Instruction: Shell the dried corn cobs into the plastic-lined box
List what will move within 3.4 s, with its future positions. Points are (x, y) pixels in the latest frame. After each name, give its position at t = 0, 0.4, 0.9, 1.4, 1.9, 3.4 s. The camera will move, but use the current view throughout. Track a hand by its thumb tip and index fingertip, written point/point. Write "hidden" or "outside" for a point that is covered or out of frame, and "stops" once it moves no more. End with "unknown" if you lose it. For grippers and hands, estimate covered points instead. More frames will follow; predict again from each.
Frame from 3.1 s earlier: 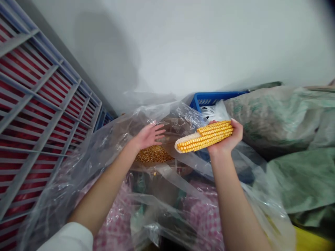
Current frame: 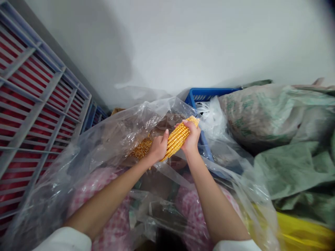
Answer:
left hand: (168, 131)/(167, 147) (157, 126)/(156, 138) (168, 131)/(169, 143) (159, 126)/(160, 140) (165, 128)/(169, 143) (167, 124)/(178, 133)
right hand: (185, 121)/(183, 123) (183, 121)/(183, 123) (191, 118)/(190, 120) (186, 123)/(186, 124) (186, 122)/(186, 123) (184, 120)/(187, 122)

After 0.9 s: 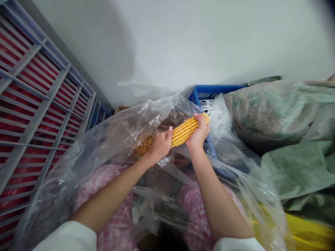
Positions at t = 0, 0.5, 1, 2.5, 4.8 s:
dried yellow corn cob: (183, 132) (180, 137) (179, 137) (178, 137) (161, 151)
left hand: (172, 129)/(173, 142) (162, 124)/(163, 138) (169, 126)/(172, 141) (171, 123)/(182, 132) unknown
right hand: (196, 116)/(195, 118) (191, 121)/(190, 122) (191, 120)/(190, 121) (189, 118)/(192, 120) unknown

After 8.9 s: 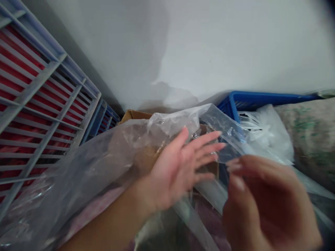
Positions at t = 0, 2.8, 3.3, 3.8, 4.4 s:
dried yellow corn cob: hidden (172, 170) (172, 170) (178, 170) (209, 168)

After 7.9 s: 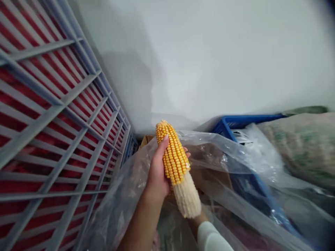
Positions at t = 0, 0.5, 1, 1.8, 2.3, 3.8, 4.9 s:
dried yellow corn cob: (177, 168) (190, 169) (183, 163) (198, 172) (198, 173) (190, 168) (203, 173)
small green-handled screwdriver: hidden hidden hidden (221, 186) (208, 180) (224, 179) (235, 184)
left hand: (166, 137)/(176, 143) (171, 135)/(190, 144) (171, 134)/(186, 139) (208, 154)/(200, 153) (201, 149)/(198, 154) (195, 143)/(193, 146) (208, 148)/(206, 147)

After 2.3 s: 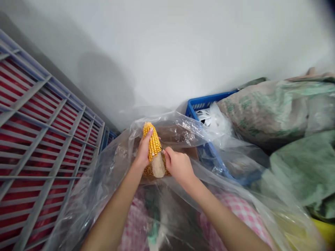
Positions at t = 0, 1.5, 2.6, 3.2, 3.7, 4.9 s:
dried yellow corn cob: (154, 149) (146, 146) (157, 148) (157, 156) (158, 151) (159, 152)
small green-handled screwdriver: (164, 153) (177, 149) (176, 149) (171, 155) (165, 152) (175, 147)
left hand: (152, 130)/(157, 135) (144, 126)/(150, 129) (155, 127)/(161, 128) (163, 137)/(164, 138) (167, 139)/(162, 140) (165, 132)/(166, 135)
right hand: (164, 153)/(165, 157) (173, 147)/(173, 152) (170, 148)/(173, 155) (168, 154)/(170, 157) (167, 155)/(169, 156) (173, 147)/(175, 151)

